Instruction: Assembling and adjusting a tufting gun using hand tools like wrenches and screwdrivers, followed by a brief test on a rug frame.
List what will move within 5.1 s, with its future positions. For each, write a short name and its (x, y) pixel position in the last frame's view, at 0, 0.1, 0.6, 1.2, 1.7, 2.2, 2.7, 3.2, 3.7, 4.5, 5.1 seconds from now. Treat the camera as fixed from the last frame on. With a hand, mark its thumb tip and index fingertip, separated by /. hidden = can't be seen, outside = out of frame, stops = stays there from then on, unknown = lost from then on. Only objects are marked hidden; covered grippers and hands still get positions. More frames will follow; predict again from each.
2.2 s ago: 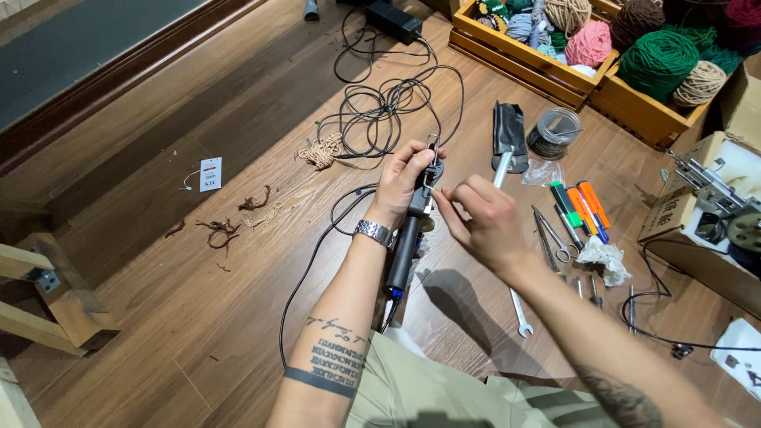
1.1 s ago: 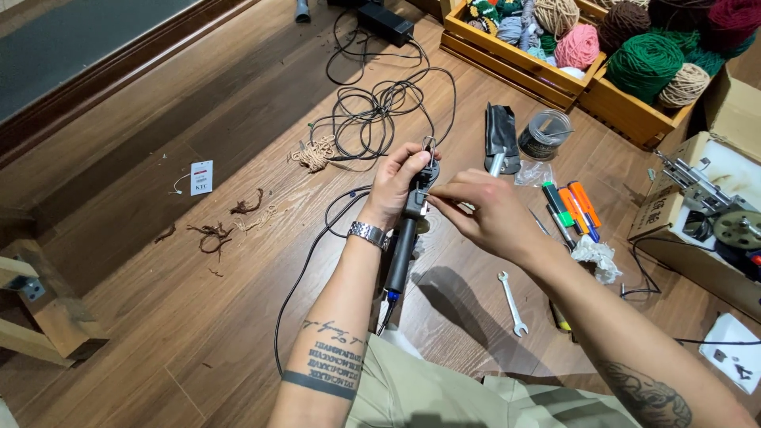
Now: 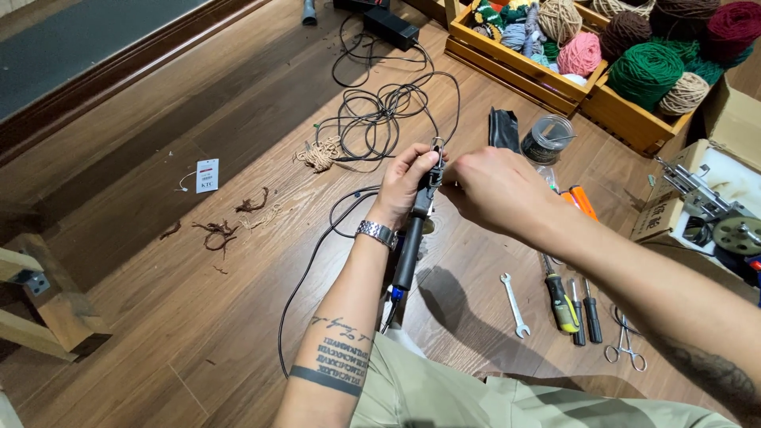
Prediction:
small hex key: (444, 183) (444, 184) (433, 188) (427, 189) (430, 205) (434, 189) (436, 182) (432, 178) (447, 177) (435, 183) (435, 184)
right hand: (455, 188)/(467, 196) (454, 191)/(469, 199) (439, 195)/(437, 194) (428, 195)/(428, 191) (434, 201)/(422, 192) (442, 197)/(430, 195) (446, 186)/(459, 197) (447, 174)/(460, 187) (458, 179)/(475, 189) (444, 180)/(461, 199) (445, 174)/(462, 197)

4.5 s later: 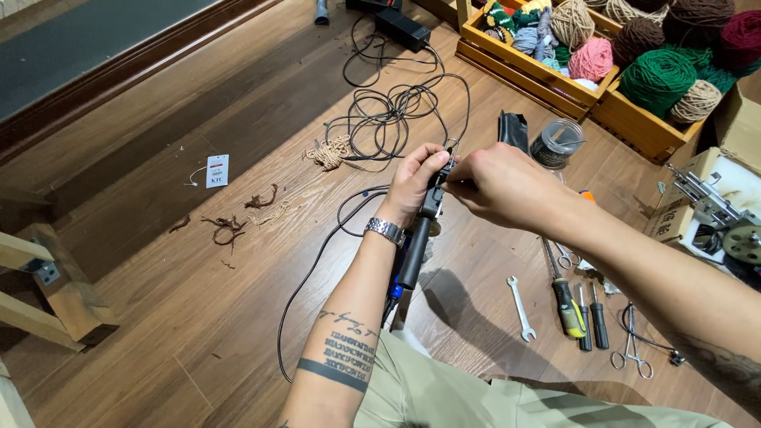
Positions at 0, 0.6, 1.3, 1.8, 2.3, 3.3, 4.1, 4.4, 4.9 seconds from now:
small hex key: (447, 183) (446, 184) (453, 181) (452, 187) (444, 187) (449, 188) (488, 237) (497, 242) (497, 242)
left hand: (450, 150)/(452, 151) (446, 152)/(449, 151) (447, 152)/(450, 152) (444, 156)/(446, 155) (442, 156)/(445, 155) (447, 154)/(449, 153) (410, 143)/(417, 130) (405, 164)/(405, 146) (381, 168)/(396, 176)
right hand: (456, 180)/(472, 200) (456, 175)/(473, 198) (463, 188)/(476, 198) (462, 188)/(477, 195) (446, 186)/(472, 195) (450, 184)/(451, 211) (493, 236)/(486, 236) (501, 225)/(496, 216) (493, 210)/(490, 199)

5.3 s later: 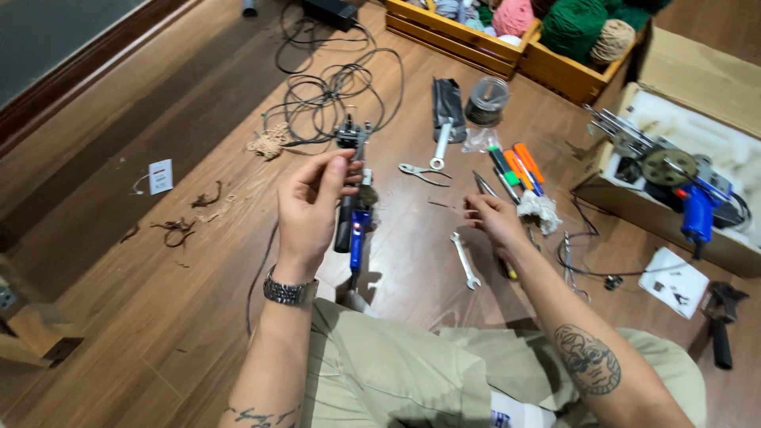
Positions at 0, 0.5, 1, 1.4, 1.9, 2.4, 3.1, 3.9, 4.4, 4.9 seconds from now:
tufting gun with blue grip: (358, 202) (358, 202) (358, 202) (358, 202) (358, 202) (354, 180) (371, 109) (384, 167) (393, 168) (294, 170)
crumpled white tissue: (540, 210) (533, 220) (524, 203) (514, 212) (542, 199) stops
left hand: (340, 159)/(351, 148) (514, 218)/(510, 213) (524, 199)/(518, 192) (507, 207)/(496, 205) (407, 168)/(388, 180) (353, 197)/(340, 213) (257, 152)/(248, 159) (297, 195)/(281, 217) (307, 193)/(292, 221) (153, 238)/(160, 294)
right hand: (467, 195)/(465, 200) (541, 223)/(537, 216) (538, 207)/(538, 198) (533, 221)/(531, 208) (539, 209)/(546, 201) (448, 239)/(446, 236) (395, 162)/(379, 166) (394, 219)/(404, 233) (414, 215)/(407, 219) (398, 199)/(348, 225)

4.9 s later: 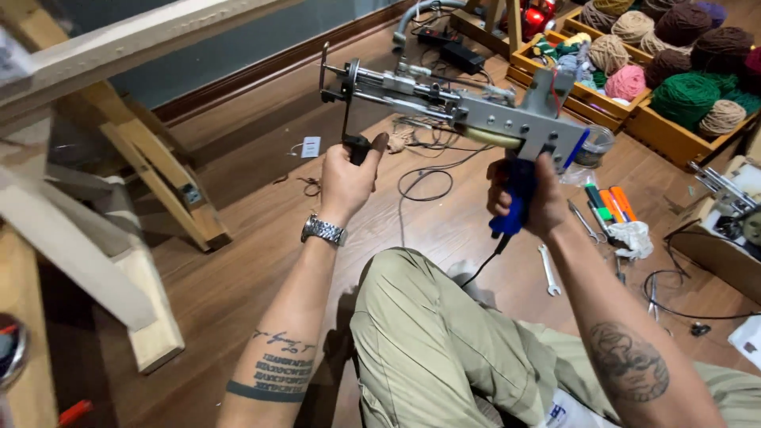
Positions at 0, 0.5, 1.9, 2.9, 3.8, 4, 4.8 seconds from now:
tufting gun with blue grip: (482, 119) (443, 134) (375, 178) (381, 158) (392, 116) stops
small bundle of beige yarn: (398, 141) (398, 141) (398, 141) (392, 146) (484, 3) outside (480, 121)
left hand: (384, 140)/(376, 176) (362, 158)/(347, 180) (335, 157)/(327, 153) (361, 157)/(350, 147) (479, 70)/(471, 77) (465, 93)/(454, 113) (485, 99)/(484, 105)
right hand: (547, 155)/(495, 175) (463, 167)/(457, 177) (351, 209)/(359, 215) (381, 160)/(388, 157) outside/(477, 4) outside (488, 95)/(487, 110)

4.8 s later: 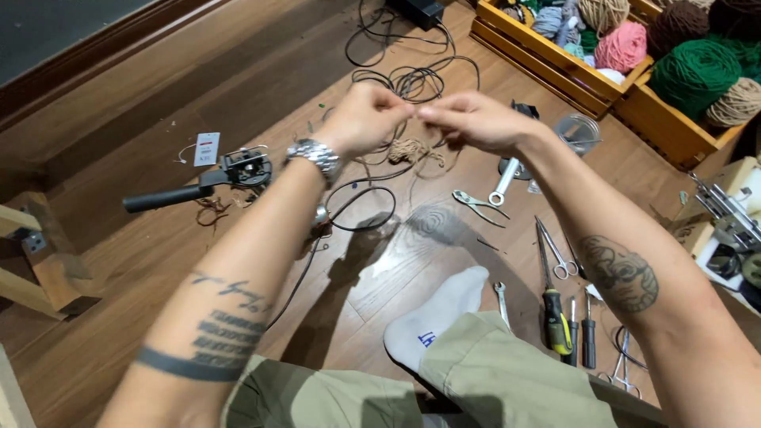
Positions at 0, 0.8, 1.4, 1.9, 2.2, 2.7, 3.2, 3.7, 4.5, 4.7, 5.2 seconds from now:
small bundle of beige yarn: (409, 151) (398, 153) (382, 160) (380, 157) (376, 157) (373, 157) (363, 157) (362, 160) (356, 159) (363, 159) (371, 156)
left hand: (414, 120)/(416, 124) (346, 109)/(336, 110) (318, 188)/(326, 182) (300, 211)/(295, 182) (301, 208)/(295, 179) (305, 204)/(299, 174) (316, 191)/(320, 193) (318, 218)/(322, 219) (313, 216)/(318, 220) (317, 222)/(320, 219) (308, 220)/(300, 209)
right hand: (419, 112)/(420, 133) (381, 119)/(371, 76) (326, 190)/(320, 182) (322, 194)/(317, 190) (319, 192)/(312, 189) (314, 189)/(303, 181) (325, 189)/(317, 178) (318, 218)/(310, 214) (321, 216)/(312, 211) (321, 219)/(311, 215) (317, 197)/(311, 191)

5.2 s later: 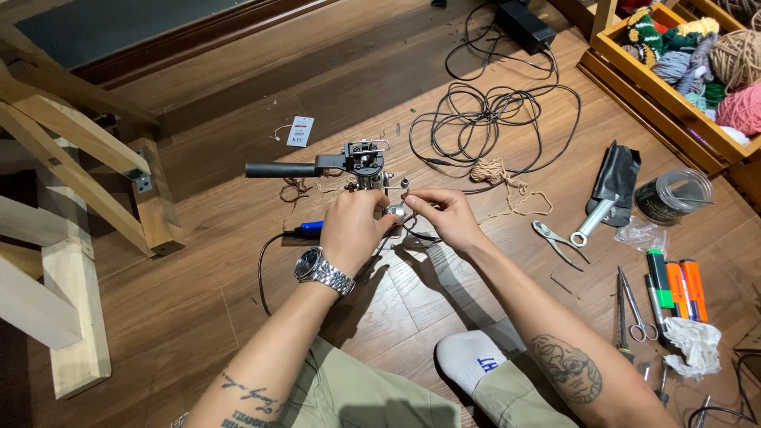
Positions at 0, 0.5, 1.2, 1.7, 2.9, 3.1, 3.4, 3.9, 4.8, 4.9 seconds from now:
small bundle of beige yarn: (489, 172) (489, 172) (488, 173) (488, 173) (481, 185) (476, 195) (469, 228) (495, 375) (553, 285) (535, 235)
left hand: (393, 219)/(387, 207) (396, 212)/(389, 205) (405, 193)/(400, 174) (408, 177)/(410, 174) outside outside outside outside outside outside/(296, 22)
right hand: (406, 199)/(402, 192) (402, 199)/(399, 189) (398, 195)/(402, 167) (401, 190)/(404, 171) outside outside outside unknown

